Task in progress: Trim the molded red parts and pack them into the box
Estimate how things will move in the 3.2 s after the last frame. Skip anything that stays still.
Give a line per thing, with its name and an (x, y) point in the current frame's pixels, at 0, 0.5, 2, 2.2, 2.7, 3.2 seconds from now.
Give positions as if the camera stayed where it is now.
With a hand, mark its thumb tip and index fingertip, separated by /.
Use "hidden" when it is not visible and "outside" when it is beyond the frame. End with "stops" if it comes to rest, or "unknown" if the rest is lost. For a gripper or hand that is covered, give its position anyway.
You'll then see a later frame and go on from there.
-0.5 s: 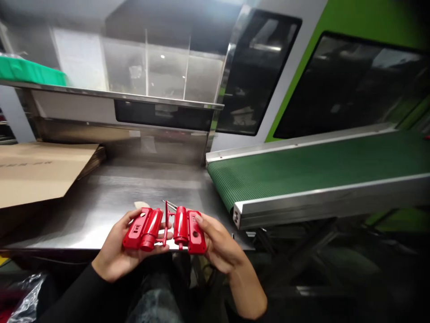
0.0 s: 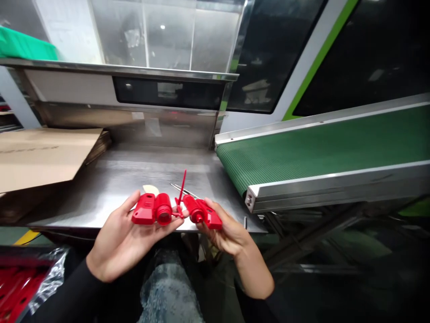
red molded plastic part with sprue: (153, 209) (156, 218) (121, 238) (121, 230) (117, 246) (109, 234)
red molded plastic part: (203, 213) (192, 215) (172, 237) (171, 223) (175, 225) (178, 202)
left hand: (143, 194)/(158, 195) (138, 195)/(165, 193) (119, 210)/(143, 209) (121, 210)/(141, 212) (122, 214)/(146, 225) (106, 211)/(131, 212)
right hand: (205, 199)/(196, 201) (192, 204)/(186, 203) (188, 231)/(172, 208) (184, 209)/(170, 211) (180, 239)/(170, 228) (175, 196)/(183, 184)

